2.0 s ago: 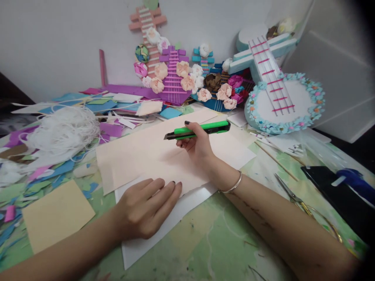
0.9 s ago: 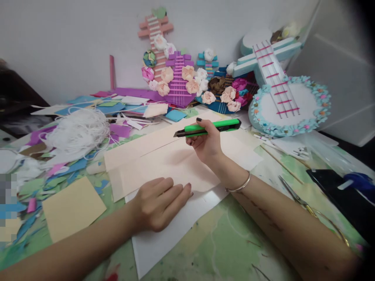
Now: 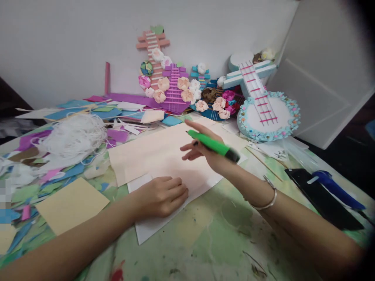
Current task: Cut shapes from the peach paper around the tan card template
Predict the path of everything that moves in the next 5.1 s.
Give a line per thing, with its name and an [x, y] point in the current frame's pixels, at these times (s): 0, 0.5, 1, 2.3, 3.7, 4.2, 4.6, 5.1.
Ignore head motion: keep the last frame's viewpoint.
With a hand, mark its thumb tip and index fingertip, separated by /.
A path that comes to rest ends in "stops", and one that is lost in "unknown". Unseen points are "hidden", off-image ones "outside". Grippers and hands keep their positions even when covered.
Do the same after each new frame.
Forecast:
green utility knife: [213, 145] [218, 211] [218, 210] [211, 197] [211, 194] stops
small peach paper piece: hidden hidden hidden [178, 182] [172, 185] [168, 183] [167, 180] [163, 179]
left hand: [185, 196]/[189, 195] [182, 194]/[190, 190] [179, 193]/[188, 190] [170, 184]/[179, 182] [159, 179]/[173, 175] [158, 177]/[171, 175] [158, 174]/[170, 171] [153, 175]/[169, 170]
right hand: [194, 139]/[187, 123] [205, 203]/[199, 204] [207, 201]/[200, 203] [206, 192]/[198, 185] [210, 189]/[198, 180] [210, 189]/[198, 180] [213, 188]/[200, 178] [214, 189]/[200, 178]

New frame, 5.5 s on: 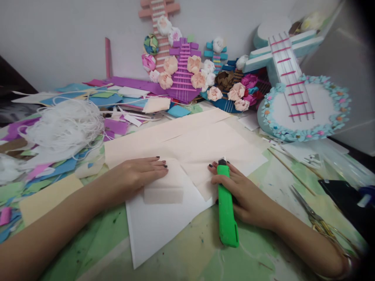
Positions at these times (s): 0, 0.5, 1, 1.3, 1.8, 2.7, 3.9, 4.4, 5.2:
small peach paper piece: [165, 184] [164, 182] [162, 181] [160, 176] [153, 160] [158, 159] [161, 157] [162, 156] [132, 166]
left hand: [151, 175]/[170, 173] [150, 173]/[169, 169] [150, 172]/[167, 168] [150, 168]/[163, 162] [155, 162]/[157, 155] [162, 159]/[166, 151] [166, 160]/[171, 156] [165, 160]/[171, 155] [141, 139]/[138, 130]

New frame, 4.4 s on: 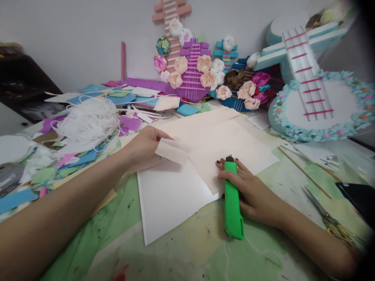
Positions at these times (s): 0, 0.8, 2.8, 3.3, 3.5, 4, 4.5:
green utility knife: [233, 199] [232, 198] [229, 252] [228, 251] [228, 250] [227, 250] [218, 246]
large peach paper sheet: [201, 142] [201, 142] [207, 142] [209, 141] [207, 140] [204, 139] hidden
small peach paper piece: [172, 151] [144, 159] [144, 162] [147, 164] [146, 162] [140, 158] [134, 151]
left hand: [175, 154]/[180, 149] [154, 134]/[151, 126] [180, 125]/[183, 116] [182, 134]/[187, 125] [180, 130]/[183, 119] [171, 130]/[169, 119] unknown
right hand: [234, 195]/[217, 180] [234, 195]/[217, 180] [215, 248]/[209, 244] [216, 250]/[210, 243] [215, 249]/[210, 241] [215, 251]/[212, 243] [211, 253]/[197, 240]

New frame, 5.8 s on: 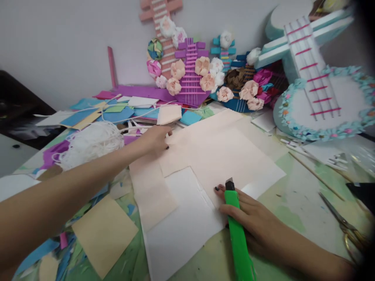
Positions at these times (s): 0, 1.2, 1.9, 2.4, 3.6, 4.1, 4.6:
green utility knife: [237, 234] [234, 249] [232, 242] [231, 244] [231, 248] [232, 252] [238, 255]
small peach paper piece: [156, 201] [156, 201] [156, 201] [151, 216] hidden hidden hidden
left hand: [170, 145]/[170, 136] [167, 152]/[164, 146] [152, 179]/[153, 170] [144, 223]/[149, 212] [107, 209]/[92, 210] unknown
right hand: [230, 223]/[220, 214] [224, 237]/[214, 227] [223, 237]/[213, 227] [222, 238]/[211, 227] [223, 237]/[211, 225] [223, 240]/[211, 226] [228, 239]/[217, 230]

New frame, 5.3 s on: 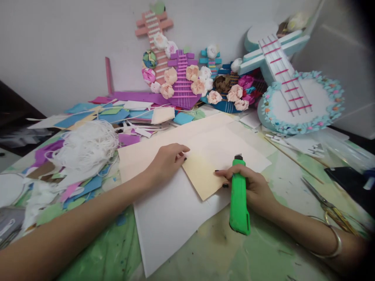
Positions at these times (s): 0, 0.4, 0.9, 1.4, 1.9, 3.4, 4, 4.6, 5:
left hand: [183, 157]/[190, 154] [174, 178]/[182, 173] [176, 179]/[185, 174] [177, 181]/[185, 176] [178, 182]/[185, 177] [178, 182]/[189, 175] stops

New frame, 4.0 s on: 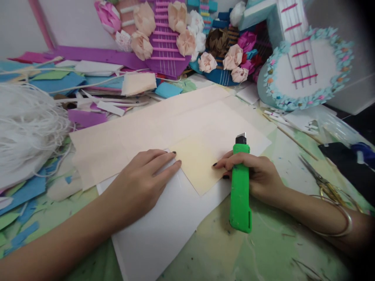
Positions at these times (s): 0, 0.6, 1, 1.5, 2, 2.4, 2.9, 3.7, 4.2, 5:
green utility knife: [240, 186] [242, 186] [242, 187] [240, 187] [240, 187] [239, 187] [276, 175] [237, 112] [240, 122] [238, 126]
tan card template: [199, 165] [200, 165] [201, 165] [200, 165] [199, 165] [201, 164] [216, 169] stops
left hand: [167, 174]/[181, 165] [167, 174]/[182, 166] [167, 174]/[182, 166] [167, 174]/[181, 166] [165, 168]/[176, 159] [183, 184]/[191, 165] [210, 200]/[203, 170] [213, 186]/[208, 159] stops
right hand: [227, 174]/[225, 171] [229, 174]/[227, 171] [229, 174]/[228, 172] [227, 176]/[227, 174] [227, 176]/[227, 174] [228, 176]/[224, 172] [247, 154]/[246, 147] [205, 123]/[208, 120] [203, 128]/[204, 125] [201, 131]/[201, 129]

